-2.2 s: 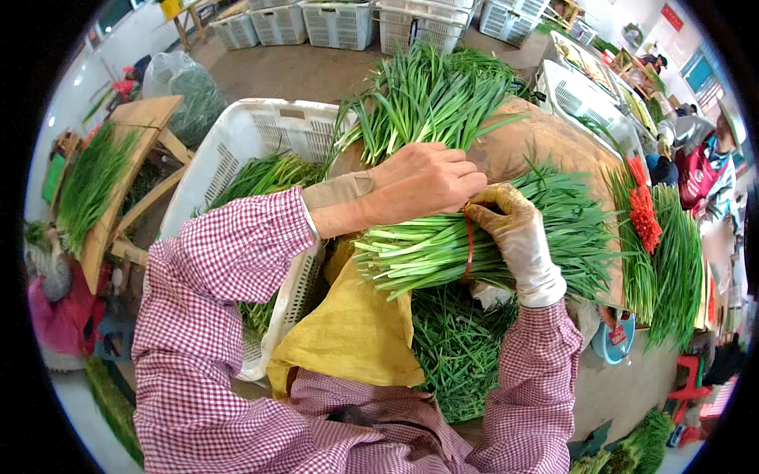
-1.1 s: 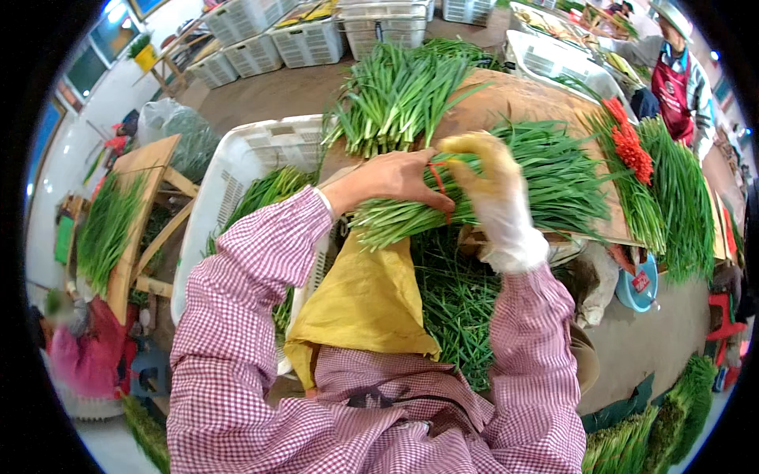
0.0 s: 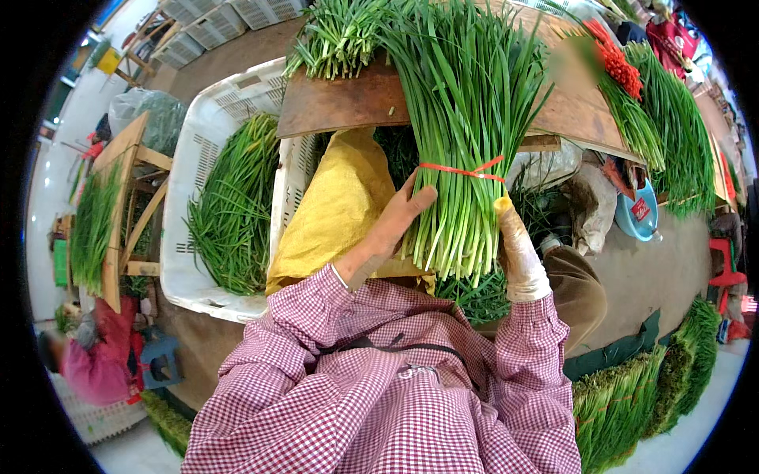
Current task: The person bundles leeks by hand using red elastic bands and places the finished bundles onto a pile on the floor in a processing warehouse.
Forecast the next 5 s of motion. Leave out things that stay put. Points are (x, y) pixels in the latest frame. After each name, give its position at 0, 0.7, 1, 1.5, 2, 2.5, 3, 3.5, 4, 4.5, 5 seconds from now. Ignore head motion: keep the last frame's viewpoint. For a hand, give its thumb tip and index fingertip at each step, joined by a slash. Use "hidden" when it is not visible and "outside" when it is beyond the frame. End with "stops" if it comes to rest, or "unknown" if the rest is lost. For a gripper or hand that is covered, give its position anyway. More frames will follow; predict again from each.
leek bundle tied with red band: (460, 124) (465, 121) (471, 119) (546, 38) outside outside outside outside (536, 7) (531, 7) (538, 11)
left hand: (435, 192)/(423, 172) (438, 197)/(421, 174) (454, 213)/(437, 181) (524, 169)/(483, 96) (500, 75)/(485, 31) (490, 84)/(486, 53) (484, 70)/(479, 40) (486, 85)/(484, 56) (502, 81)/(500, 42) (505, 80)/(500, 43) (509, 79)/(511, 50)
right hand: (498, 203)/(488, 180) (466, 206)/(492, 192) (465, 211)/(496, 201) (533, 166)/(568, 111) (518, 78)/(522, 47) (507, 72)/(516, 48) (501, 51)/(522, 26) (502, 71)/(522, 44) (519, 76)/(529, 46) (514, 81)/(519, 60) (522, 83)/(532, 57)

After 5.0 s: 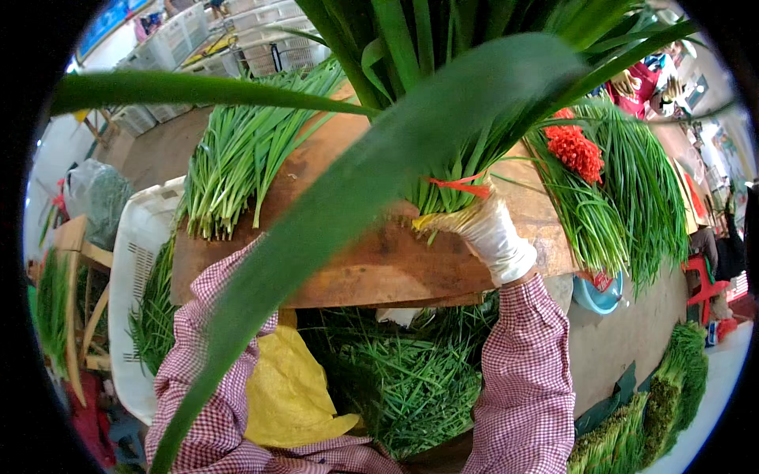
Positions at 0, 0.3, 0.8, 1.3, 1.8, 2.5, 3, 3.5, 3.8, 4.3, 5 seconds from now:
leek bundle tied with red band: (457, 101) (437, 125) (450, 47) (491, 12) (559, 97) (225, 130) (304, 255) (293, 253) (293, 256) (274, 234) (305, 237)
left hand: (414, 217)/(419, 169) (403, 232)/(404, 185) (422, 203)/(402, 92) (535, 19)/outside unknown
right hand: (427, 226)/(450, 172) (424, 233)/(426, 213) (462, 178)/(453, 163) (559, 29)/(561, 10) (643, 17)/outside (241, 57)/(236, 8) (209, 298)/(189, 239) (383, 283)/(393, 248) (391, 274)/(386, 262) (436, 242)/(414, 248) (421, 296)/(407, 300)

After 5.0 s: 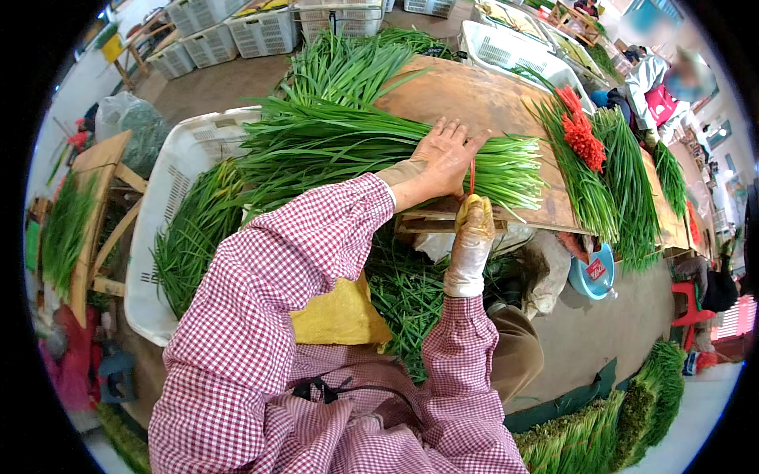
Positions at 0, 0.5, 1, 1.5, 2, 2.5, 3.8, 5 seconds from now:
leek bundle tied with red band: (391, 154) (369, 155) (375, 157) (392, 174) (367, 246) (455, 257) (426, 252) (426, 240)
left hand: (461, 183)/(485, 129) (470, 175)/(473, 140) (470, 184)/(470, 142) (465, 243)/(467, 222) (389, 299)/(411, 285) (411, 271)/(435, 275) (405, 277)/(396, 261) (402, 259)/(397, 243)
right hand: (475, 201)/(463, 206) (491, 188)/(478, 198) (482, 132)/(474, 144) (478, 125)/(476, 120) (446, 352)/(460, 316) (489, 304)/(475, 285) (459, 282)/(471, 270) (471, 259)/(472, 253)

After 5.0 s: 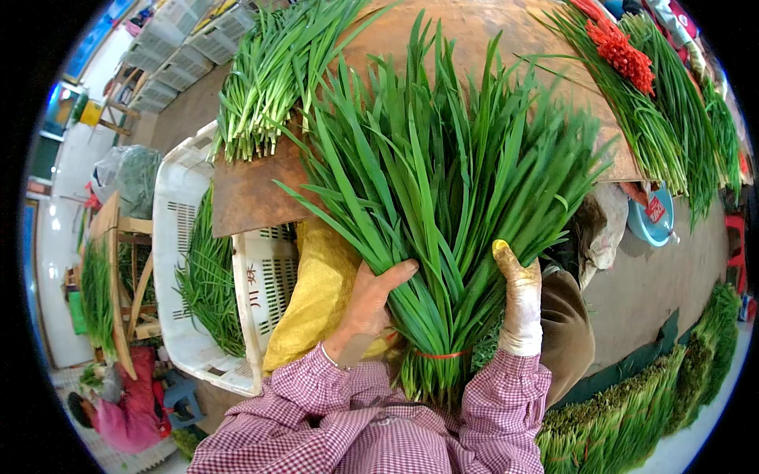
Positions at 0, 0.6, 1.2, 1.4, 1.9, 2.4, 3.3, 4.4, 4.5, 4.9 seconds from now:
left hand: (410, 266)/(406, 241) (449, 255)/(413, 217) (427, 257)/(415, 240) (407, 252)/(394, 231) (401, 253)/(393, 233) (370, 255)/(352, 226) (426, 246)/(424, 214) (320, 219)/(319, 218) (317, 223)/(315, 222) (365, 297)/(362, 297)
right hand: (505, 248)/(508, 234) (466, 255)/(476, 237) (452, 252)/(507, 213) (474, 251)/(489, 235) (482, 250)/(492, 233) (481, 251)/(490, 235) (492, 252)/(501, 233) (491, 251)/(499, 232) stops

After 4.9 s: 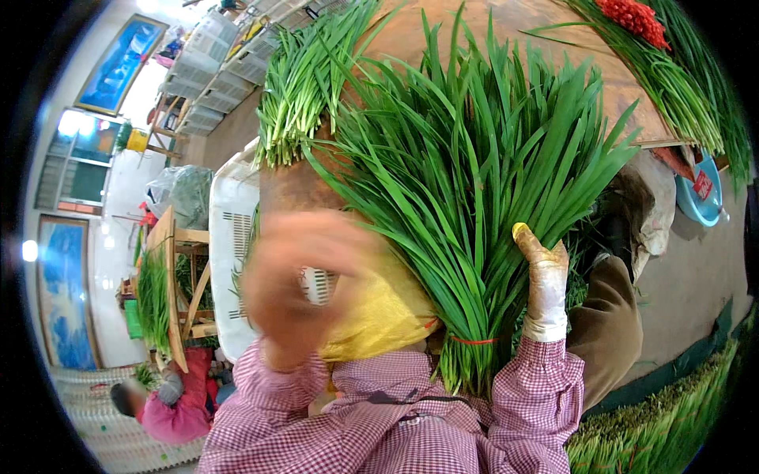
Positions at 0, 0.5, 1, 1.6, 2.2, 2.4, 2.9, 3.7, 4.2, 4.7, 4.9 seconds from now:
left hand: (367, 265)/(353, 258) (459, 209)/(449, 167) (463, 190)/(460, 174) (550, 189)/(551, 132) (441, 199)/(437, 154) (454, 207)/(446, 167) (463, 205)/(453, 174) (497, 192)/(506, 171) (462, 202)/(467, 176) (470, 203)/(463, 171) (474, 199)/(466, 171)

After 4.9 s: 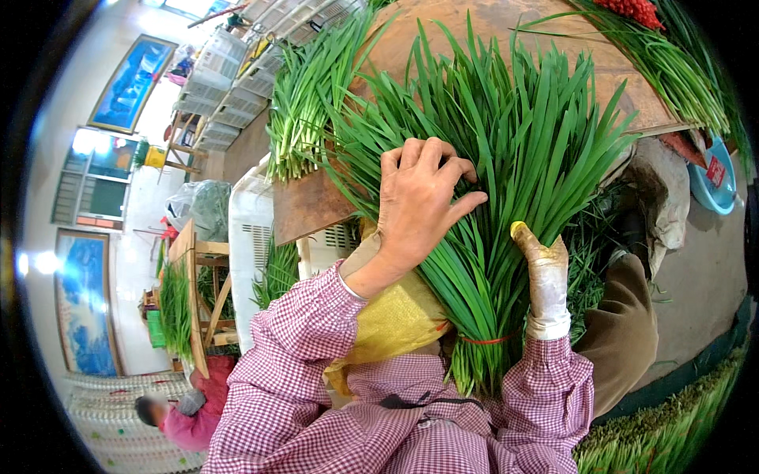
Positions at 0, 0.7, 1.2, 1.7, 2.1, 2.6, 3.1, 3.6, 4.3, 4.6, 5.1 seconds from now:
leek bundle tied with red band: (486, 213) (481, 212) (479, 219) (477, 240) (409, 245) (405, 252) (529, 305) (641, 341) (360, 184) (319, 180) (331, 181)
left hand: (474, 201)/(464, 174) (398, 6)/(402, 18) (406, 319)/(410, 283) (439, 292)/(470, 270) (414, 261)/(457, 238) (468, 242)/(506, 225) (489, 303)/(502, 266) (360, 301)/(372, 112) (260, 170)/(304, 136) (232, 182)/(270, 152) (227, 195)/(252, 157)
right hand: (517, 230)/(526, 212) (517, 230)/(524, 213) (518, 224)/(527, 207) (468, 281)/(517, 243) (349, 454)/(322, 422) (544, 374)/(513, 286) unknown

